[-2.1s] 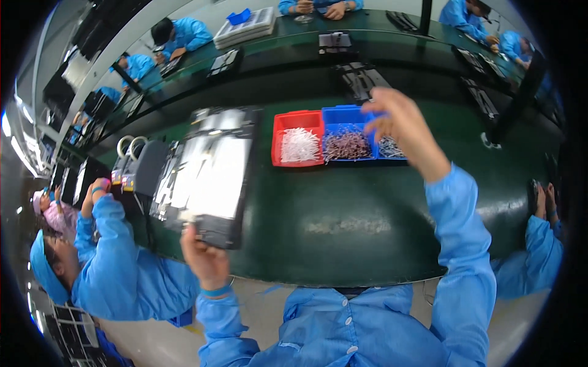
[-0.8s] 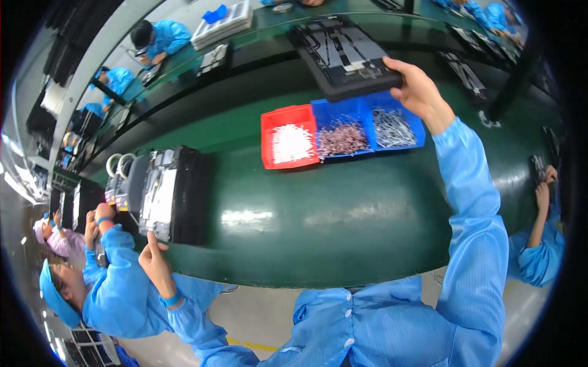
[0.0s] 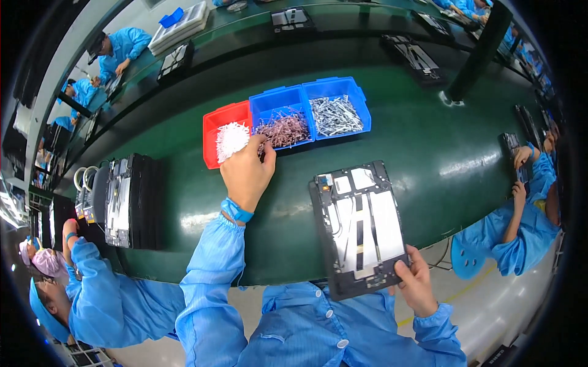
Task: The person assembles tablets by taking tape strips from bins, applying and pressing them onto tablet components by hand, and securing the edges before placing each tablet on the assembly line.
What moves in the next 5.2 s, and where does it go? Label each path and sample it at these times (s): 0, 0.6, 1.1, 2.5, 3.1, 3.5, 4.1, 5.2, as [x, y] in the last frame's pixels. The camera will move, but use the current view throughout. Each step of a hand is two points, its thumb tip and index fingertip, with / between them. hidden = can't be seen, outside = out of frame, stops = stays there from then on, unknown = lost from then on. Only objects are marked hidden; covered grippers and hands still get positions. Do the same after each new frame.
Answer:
left hand: [268, 143]/[264, 139] [279, 166]/[279, 163] [319, 229]/[321, 221] [310, 217]/[306, 211] [310, 214]/[306, 216] [310, 217]/[304, 217] [307, 216]/[304, 217] [314, 213]/[309, 211]
right hand: [401, 261]/[398, 246] [394, 206]/[400, 190] [359, 185]/[366, 169] [330, 213]/[329, 210] [326, 213]/[331, 211] [325, 218]/[332, 212] [326, 221]/[333, 216] [337, 214]/[340, 210]

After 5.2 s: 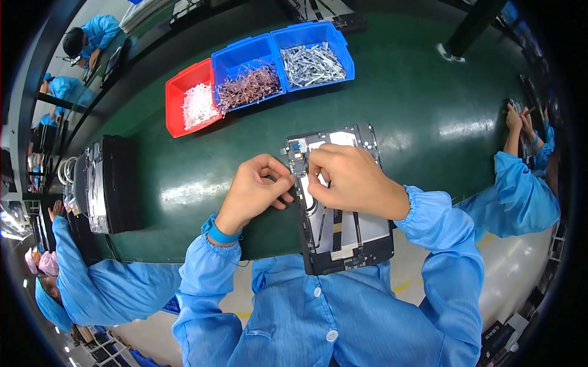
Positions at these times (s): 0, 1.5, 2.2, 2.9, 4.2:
open tablet in black holder: [322, 11] [400, 43] [436, 93] stops
small silver strip: hidden hidden hidden [322, 188] [364, 163]
left hand: [292, 178]/[287, 176] [282, 147]/[277, 146] [313, 83]/[311, 77] [321, 197]/[328, 193] [308, 217]/[297, 194]
right hand: [318, 179]/[321, 174] [438, 63]/[436, 71] [460, 141]/[462, 137] [330, 176]/[328, 178] [364, 167]/[366, 167]

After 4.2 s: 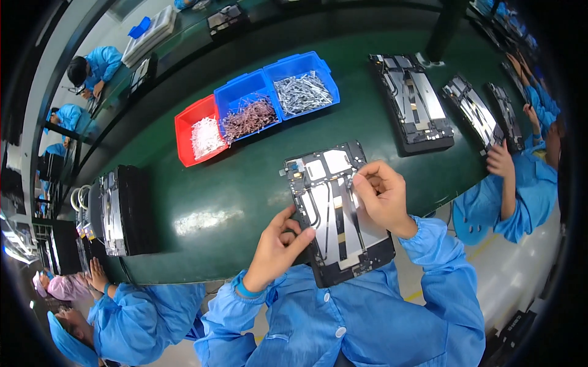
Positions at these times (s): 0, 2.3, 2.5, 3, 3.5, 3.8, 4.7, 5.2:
open tablet in black holder: [339, 213] [255, 182] [257, 181] [263, 178] [269, 187] [268, 189] [266, 176] [264, 182]
small silver strip: [356, 176] [276, 238] [278, 239] [283, 236] [294, 238] [294, 238] [287, 233] [285, 234]
left hand: [311, 229]/[300, 211] [289, 206]/[281, 201] [290, 206]/[282, 200] [288, 204]/[282, 197] [292, 207]/[279, 192] [294, 206]/[284, 193] [287, 202]/[281, 195] [289, 206]/[282, 193]
right hand: [357, 180]/[359, 180] [278, 234]/[292, 230] [279, 235]/[293, 231] [284, 226]/[286, 220] [303, 247]/[299, 211] [308, 263]/[304, 222] [287, 218]/[279, 197] [300, 264]/[292, 211]

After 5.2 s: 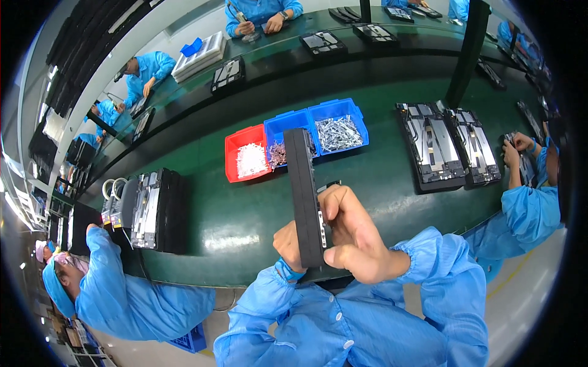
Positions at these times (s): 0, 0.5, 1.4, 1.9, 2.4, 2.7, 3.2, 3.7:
open tablet in black holder: [305, 197] [335, 243] [321, 256] [346, 221] [333, 193] [351, 191] [172, 195] [148, 203]
open tablet in black holder: [430, 145] [430, 145] [430, 145] [430, 145] [430, 145] [430, 145] [430, 145] [442, 148]
left hand: [317, 227]/[313, 214] [314, 245]/[320, 233] [307, 224]/[310, 213] [287, 253]/[304, 241] [291, 241]/[295, 227] [312, 239]/[317, 227] [156, 241]/[158, 230] [126, 224]/[132, 217]
right hand: [330, 254]/[329, 213] [373, 227]/[358, 225] [351, 247]/[334, 260] [395, 207]/[373, 215] [349, 228]/[354, 199] [367, 222]/[370, 195] [447, 156]/[447, 146] [462, 148]/[471, 143]

